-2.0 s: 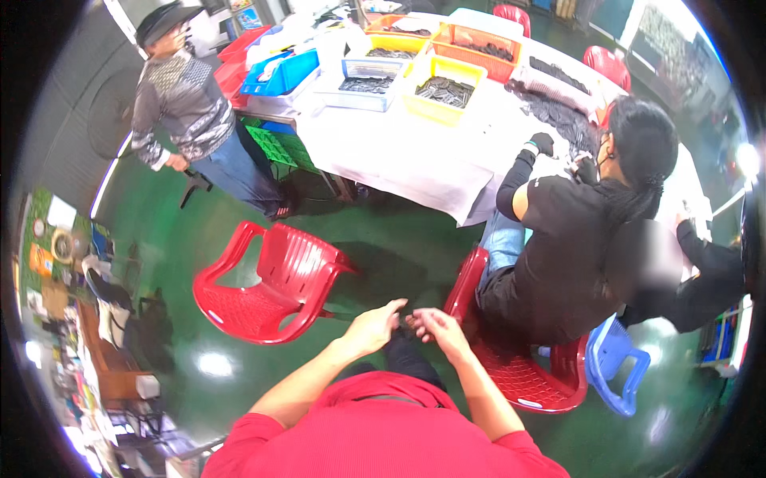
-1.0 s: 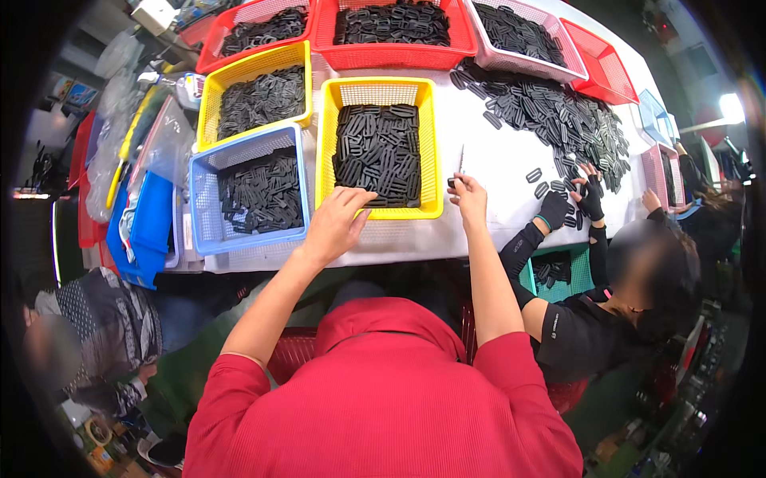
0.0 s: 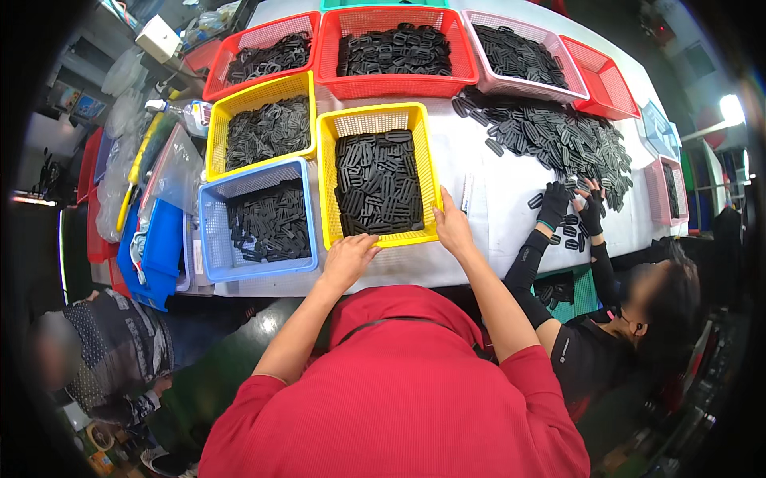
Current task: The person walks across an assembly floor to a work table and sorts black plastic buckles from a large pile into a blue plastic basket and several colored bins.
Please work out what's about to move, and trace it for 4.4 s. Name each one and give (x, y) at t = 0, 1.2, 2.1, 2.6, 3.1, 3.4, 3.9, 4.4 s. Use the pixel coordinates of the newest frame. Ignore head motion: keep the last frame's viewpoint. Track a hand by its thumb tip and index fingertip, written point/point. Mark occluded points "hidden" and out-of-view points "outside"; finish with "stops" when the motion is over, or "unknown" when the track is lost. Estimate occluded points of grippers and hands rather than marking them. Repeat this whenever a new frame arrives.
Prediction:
yellow basket of buckles: (378, 174) (361, 148) stops
left hand: (378, 251)/(376, 237) (483, 333)/(497, 309) (542, 474)/(541, 473) (583, 466)/(583, 470) (600, 422)/(603, 421) (644, 385)/(648, 383) (673, 299)/(675, 297) (650, 210)/(647, 211)
right hand: (435, 210)/(445, 187) (466, 391)/(469, 382) (444, 457)/(442, 454) (470, 477)/(469, 477) (592, 436)/(591, 434) (614, 403)/(612, 400) (657, 327)/(658, 329) (676, 270)/(675, 269)

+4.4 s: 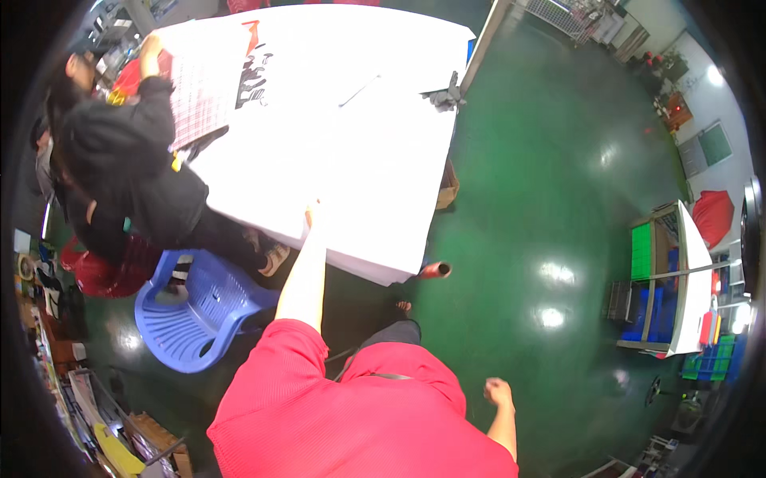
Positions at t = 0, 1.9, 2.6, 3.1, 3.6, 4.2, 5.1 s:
left hand: (322, 203)/(322, 207) (450, 0)/outside (380, 3)/(375, 5) (382, 30)/(380, 36) (368, 24)/(366, 31) (310, 30)/(303, 32) (286, 48)/(270, 47)
right hand: (489, 381)/(489, 378) (511, 23)/(509, 24) (382, 13)/(379, 17) (319, 22)/(318, 27) (307, 27)/(310, 29) (282, 32)/(284, 35) (263, 41)/(259, 43)

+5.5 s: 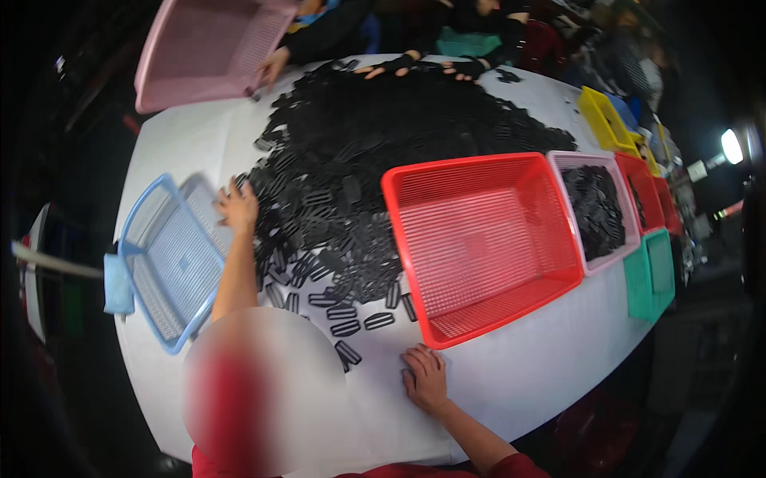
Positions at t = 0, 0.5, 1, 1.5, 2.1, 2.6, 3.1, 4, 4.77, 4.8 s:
empty light blue basket: (171, 261) (177, 288) stops
black plastic buckle: hidden hidden hidden (401, 394) (408, 406) (409, 418) (408, 439) stops
left hand: (247, 183)/(231, 177) (268, 209)/(265, 198) (317, 278)/(314, 263) (371, 380)/(375, 358) (321, 387)/(322, 370) (363, 399)/(360, 383) (353, 380)/(349, 371) (380, 401)/(376, 394) (369, 402)/(353, 389) (369, 401)/(353, 387)
right hand: (406, 371)/(407, 355) (400, 370)/(401, 356) (395, 364)/(398, 351) (409, 357)/(413, 340) (414, 403)/(414, 392) (412, 405)/(413, 395) (409, 389)/(406, 382) (400, 374)/(393, 365) (381, 396)/(384, 388) (383, 395)/(386, 387)

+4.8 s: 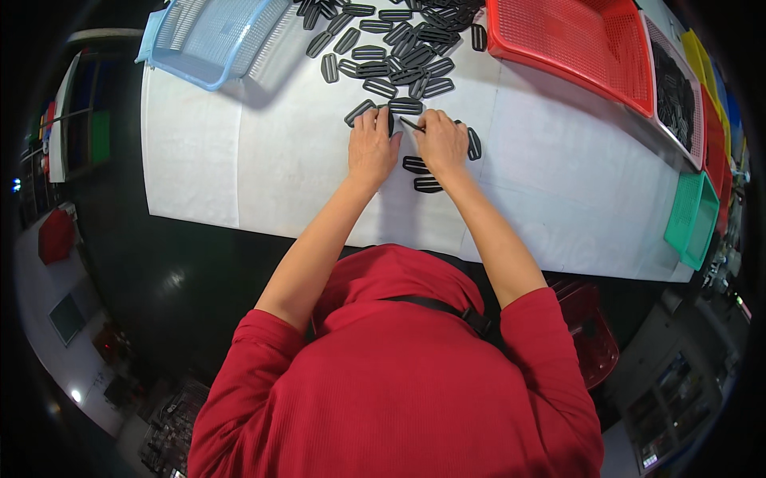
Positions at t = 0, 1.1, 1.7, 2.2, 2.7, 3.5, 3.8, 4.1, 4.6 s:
black plastic buckle: hidden (360, 156) (366, 184) stops
black plastic buckle: hidden hidden (334, 70) (336, 106) hidden hidden hidden hidden hidden
left hand: (397, 133)/(386, 107) (347, 138)/(341, 133) (342, 81)/(329, 62) (325, 108)/(328, 104) (342, 90)/(346, 76) (421, 108)/(419, 94) (410, 109)/(409, 96) (399, 99)/(400, 85) (417, 154)/(422, 139)
right hand: (414, 136)/(420, 127) (368, 176)/(381, 157) (376, 86)/(378, 70) (375, 111)/(380, 111) (417, 98)/(414, 80) (446, 118)/(450, 102) (446, 101)/(439, 82) (452, 95)/(449, 84) (459, 168)/(469, 153)

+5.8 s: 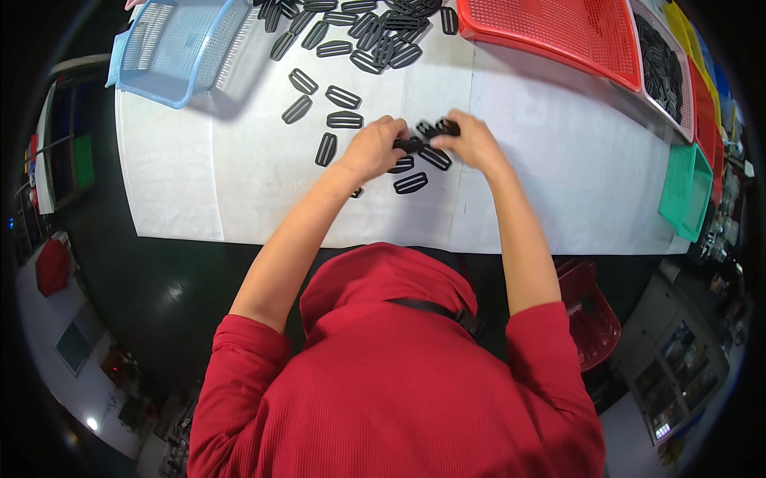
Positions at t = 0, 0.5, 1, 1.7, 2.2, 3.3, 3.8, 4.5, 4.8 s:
bunch of black buckles: (429, 136) (421, 156) (515, 2) (504, 12) (504, 12) hidden hidden hidden hidden
bunch of black buckles: hidden hidden (408, 164) (402, 170) (380, 161) (531, 12) (502, 12) stops
left hand: (400, 152)/(400, 137) (400, 160)/(403, 146) (519, 4)/outside (395, 159)/(392, 149) (383, 170)/(373, 159) (519, 18)/outside outside (385, 106)/(387, 83) (329, 151)/(329, 126)
right hand: (433, 144)/(445, 127) (435, 166)/(443, 148) (533, 16)/outside (417, 192)/(424, 178) (413, 182)/(419, 167) (530, 13)/(538, 5) (531, 19)/(531, 17) (472, 60)/(481, 44) (415, 201)/(416, 185)

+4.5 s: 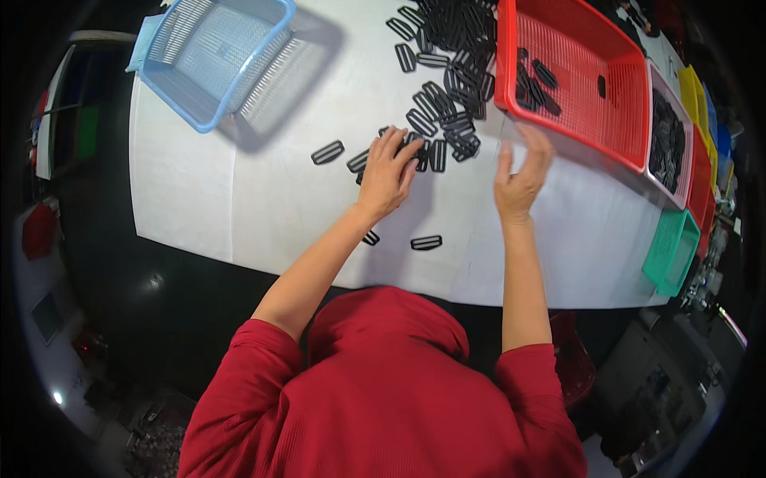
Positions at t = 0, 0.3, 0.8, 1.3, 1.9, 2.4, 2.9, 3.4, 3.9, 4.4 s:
black plastic buckle: hidden hidden hidden (424, 236) (407, 231) (421, 233) stops
black plastic buckle: hidden hidden hidden (414, 228) (393, 216) (396, 215) (398, 233) stops
left hand: (412, 163)/(418, 140) (352, 197)/(357, 175) (407, 198)/(409, 181) (415, 221)/(416, 217) (392, 219)/(389, 199) (390, 220)/(391, 205) (376, 186)/(380, 170) (343, 151)/(333, 132) (337, 162)/(324, 149) (337, 163)/(325, 148)
right hand: (505, 140)/(517, 127) (424, 253)/(428, 239) (417, 175)/(430, 174) (468, 165)/(477, 149) (410, 231)/(412, 215) (414, 211)/(418, 197) (397, 178)/(402, 166) (387, 137)/(409, 125) (416, 144)/(436, 138) (448, 148)/(462, 151)

